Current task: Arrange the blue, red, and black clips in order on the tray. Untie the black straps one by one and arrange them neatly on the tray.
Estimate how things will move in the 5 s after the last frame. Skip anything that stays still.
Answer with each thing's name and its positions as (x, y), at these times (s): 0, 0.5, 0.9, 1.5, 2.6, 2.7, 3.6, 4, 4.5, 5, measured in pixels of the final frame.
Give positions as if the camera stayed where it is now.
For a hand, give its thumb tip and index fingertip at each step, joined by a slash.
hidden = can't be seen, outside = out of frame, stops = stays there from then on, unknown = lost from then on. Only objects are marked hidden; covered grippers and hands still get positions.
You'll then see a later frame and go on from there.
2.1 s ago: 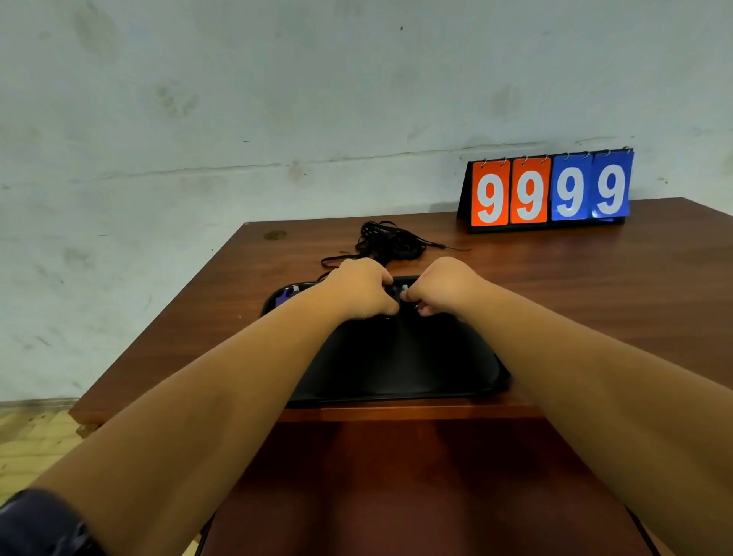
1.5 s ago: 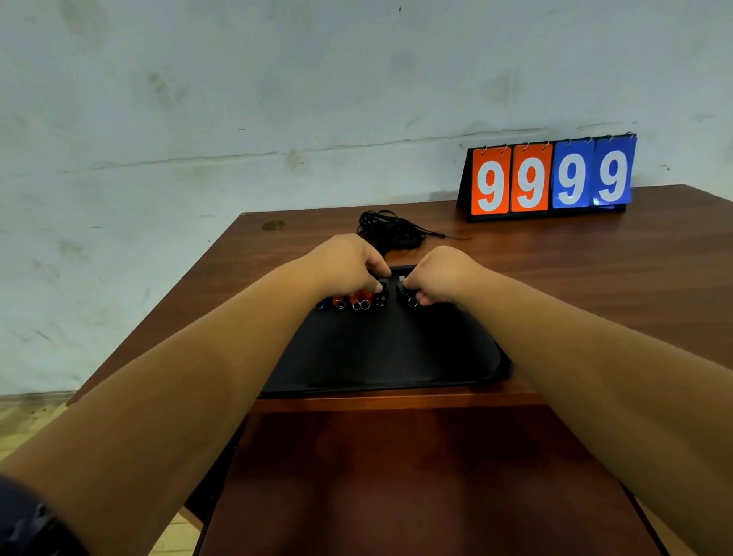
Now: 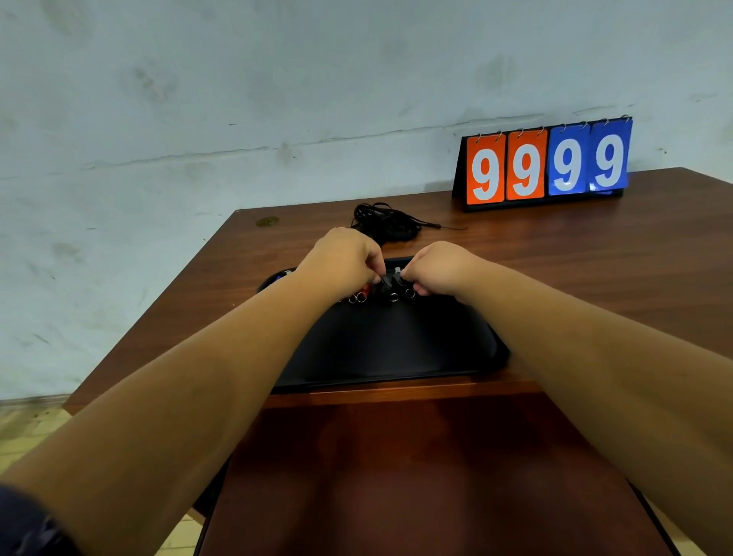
black lanyard strap: hidden hidden hidden hidden hidden hidden (371, 171) (366, 99) (375, 90) (417, 124)
left hand: (377, 277)/(383, 273) (386, 283)/(386, 279) (394, 285)/(388, 280) (385, 290)/(383, 282) (341, 217)/(349, 230) (344, 219)/(352, 230) (362, 156)/(367, 161) (350, 51)/(360, 63) (299, 43)/(303, 43) (406, 97)/(386, 104)
right hand: (406, 271)/(408, 281) (402, 273)/(408, 287) (403, 273)/(409, 286) (402, 272)/(406, 282) (405, 226)/(401, 235) (405, 225)/(407, 236) (385, 200)/(382, 173) (359, 157)/(377, 128) (377, 102)/(370, 112) (415, 90)/(414, 105)

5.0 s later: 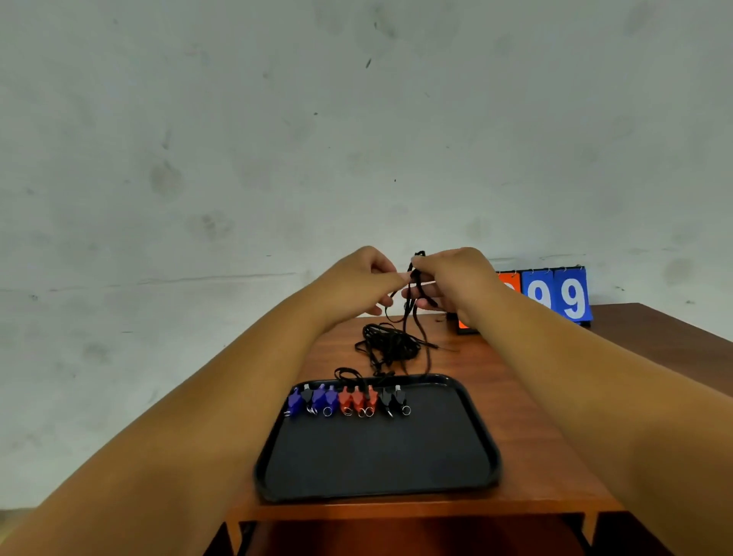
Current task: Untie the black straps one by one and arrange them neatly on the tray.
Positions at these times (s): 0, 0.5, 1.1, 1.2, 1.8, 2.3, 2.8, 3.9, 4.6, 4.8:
black lanyard strap: (417, 287) (432, 318) (440, 331) (442, 332) (423, 335) (391, 319) (370, 330) (366, 428) (374, 428) (374, 428)
left hand: (410, 275)/(395, 275) (430, 322)/(439, 309) (435, 323)/(440, 313) (435, 324)/(440, 316) (426, 312)/(428, 307) (385, 268)/(383, 266) (328, 298)/(324, 292) (271, 425)/(276, 423) (318, 376)/(329, 377) (342, 374)/(356, 374)
right hand: (415, 265)/(415, 272) (437, 290)/(432, 291) (439, 309)/(432, 310) (439, 310)/(431, 312) (432, 318)/(427, 326) (398, 305)/(384, 305) (388, 343)/(376, 356) (448, 414)/(436, 412) (435, 385)/(422, 397) (419, 376)/(405, 391)

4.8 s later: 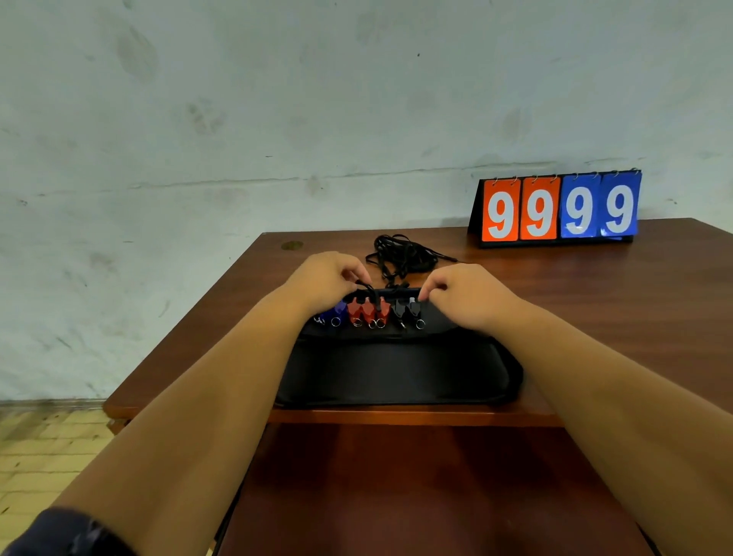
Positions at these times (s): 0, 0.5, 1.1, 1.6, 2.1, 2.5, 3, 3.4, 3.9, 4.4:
black lanyard strap: (369, 289) (375, 296) (368, 252) (373, 241) (375, 252) (391, 221) (365, 248) (378, 305) (377, 337) (379, 338)
left hand: (352, 283)/(367, 283) (362, 291)/(376, 293) (372, 239)/(377, 236) (380, 228)/(386, 224) (413, 194)/(416, 201) (348, 155)/(357, 161) (265, 217)/(267, 217) (272, 315)/(283, 303) (273, 342)/(292, 326) (279, 350)/(298, 331)
right hand: (438, 287)/(421, 302) (417, 277)/(402, 287) (390, 240)/(390, 237) (396, 204)/(391, 208) (388, 223)/(394, 237) (398, 233)/(390, 243) (411, 256)/(406, 272) (435, 295)/(434, 308) (456, 328)/(438, 322) (456, 333)/(445, 321)

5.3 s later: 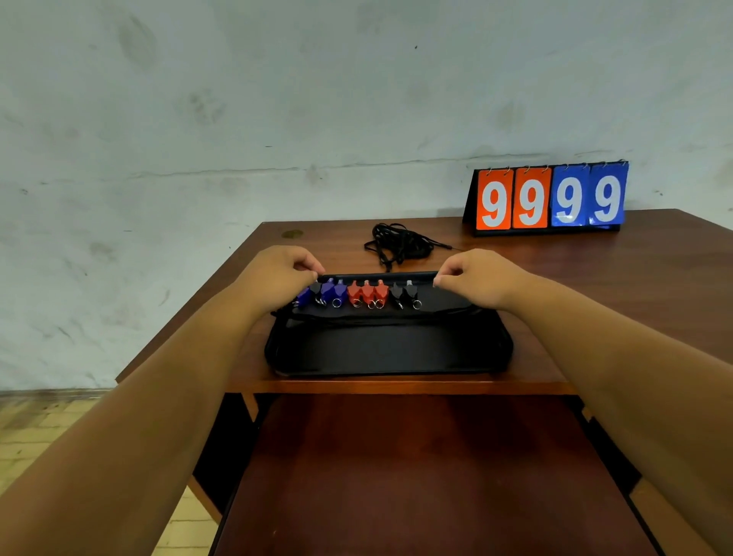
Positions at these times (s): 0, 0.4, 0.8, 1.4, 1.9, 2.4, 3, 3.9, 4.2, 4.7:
black lanyard strap: hidden hidden (400, 257) (392, 217) (361, 207) (356, 197) (325, 215) (382, 213) (373, 214) (368, 282)
left hand: (313, 270)/(323, 274) (369, 254)/(378, 258) (385, 258)/(400, 259) (378, 203)/(388, 197) (361, 154)/(381, 142) (323, 137)/(340, 116) (268, 207)/(286, 197) (369, 215)/(375, 214) (342, 209)/(352, 212) (285, 281)/(299, 284)
right hand: (437, 275)/(436, 283) (432, 263)/(429, 270) (425, 259)/(423, 265) (427, 235)/(424, 223) (388, 226)/(390, 197) (374, 250)/(346, 250) (399, 233)/(382, 225) (410, 211)/(402, 208) (410, 217)/(405, 215) (449, 280)/(445, 283)

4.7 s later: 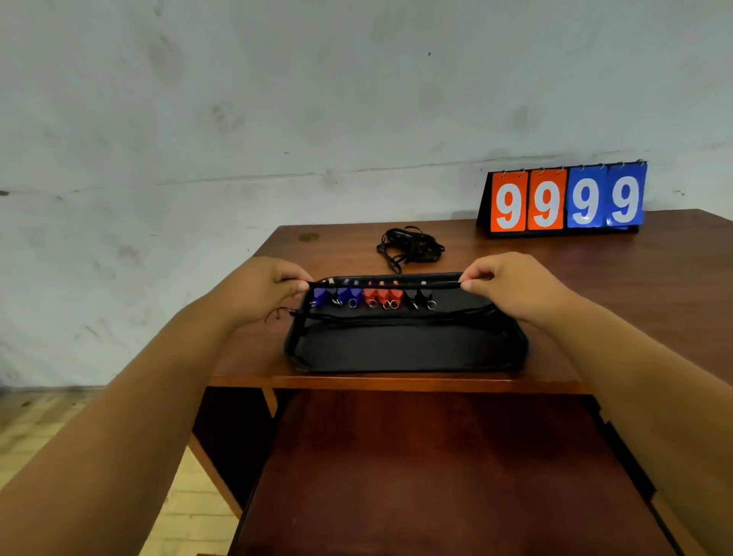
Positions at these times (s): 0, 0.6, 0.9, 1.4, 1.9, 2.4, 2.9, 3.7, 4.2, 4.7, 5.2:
black lanyard strap: (384, 283) (387, 309) (386, 310) (434, 282) (397, 273) (387, 250) (384, 241) (392, 312) (401, 318) stops
left hand: (304, 282)/(317, 285) (293, 293)/(308, 290) (292, 298)/(300, 299) (331, 274)/(332, 268) (423, 238)/(423, 233) (405, 193)/(404, 187) (352, 183)/(350, 181) (306, 315)/(311, 310) (318, 291)/(320, 290) (375, 258)/(391, 260) (390, 262)/(394, 264)
right hand: (463, 281)/(459, 284) (480, 302)/(475, 298) (481, 305)/(478, 304) (455, 254)/(455, 247) (423, 233)/(425, 228) (385, 265)/(380, 261) (376, 252)/(372, 266) (458, 306)/(450, 305) (455, 288)/(452, 294) (434, 257)/(427, 264) (430, 254)/(422, 263)

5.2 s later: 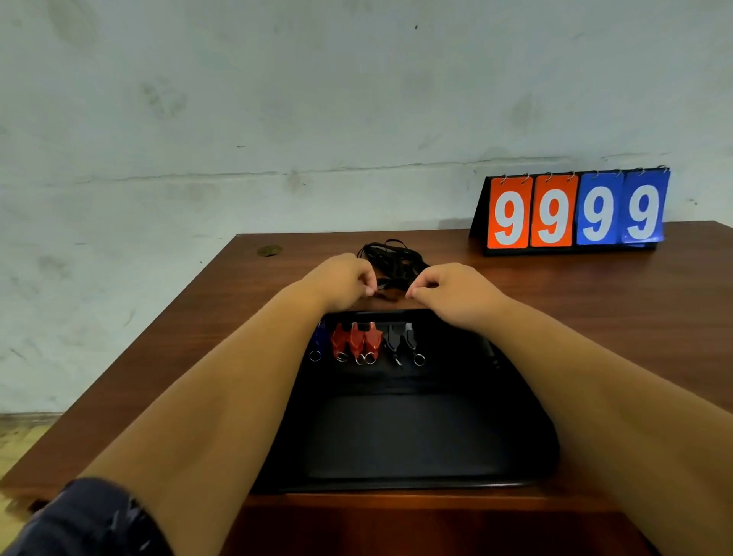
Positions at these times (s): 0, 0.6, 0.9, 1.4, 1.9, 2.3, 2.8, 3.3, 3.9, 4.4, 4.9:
black lanyard strap: (383, 291) (359, 234) (360, 225) (401, 201) (370, 315) (375, 377) stops
black lanyard strap: hidden hidden hidden hidden hidden hidden hidden hidden (386, 280) (388, 271) (393, 242)
left hand: (367, 291)/(371, 294) (366, 200)/(366, 200) (374, 191)/(372, 188) (301, 233)/(313, 244) (215, 339)/(235, 336) (232, 376)/(235, 376) (232, 353)/(235, 357) (300, 303)/(305, 313) (368, 290)/(371, 282) (374, 267)/(378, 266) (382, 215)/(392, 211)
right hand: (417, 285)/(407, 296) (375, 226)/(382, 208) (405, 167)/(397, 173) (535, 153)/(515, 156) (517, 290)/(503, 297) (534, 352)/(515, 363) (514, 337)/(522, 363) (495, 310)/(501, 331) (439, 284)/(434, 293) (440, 276)/(434, 276) (387, 246)/(386, 235)

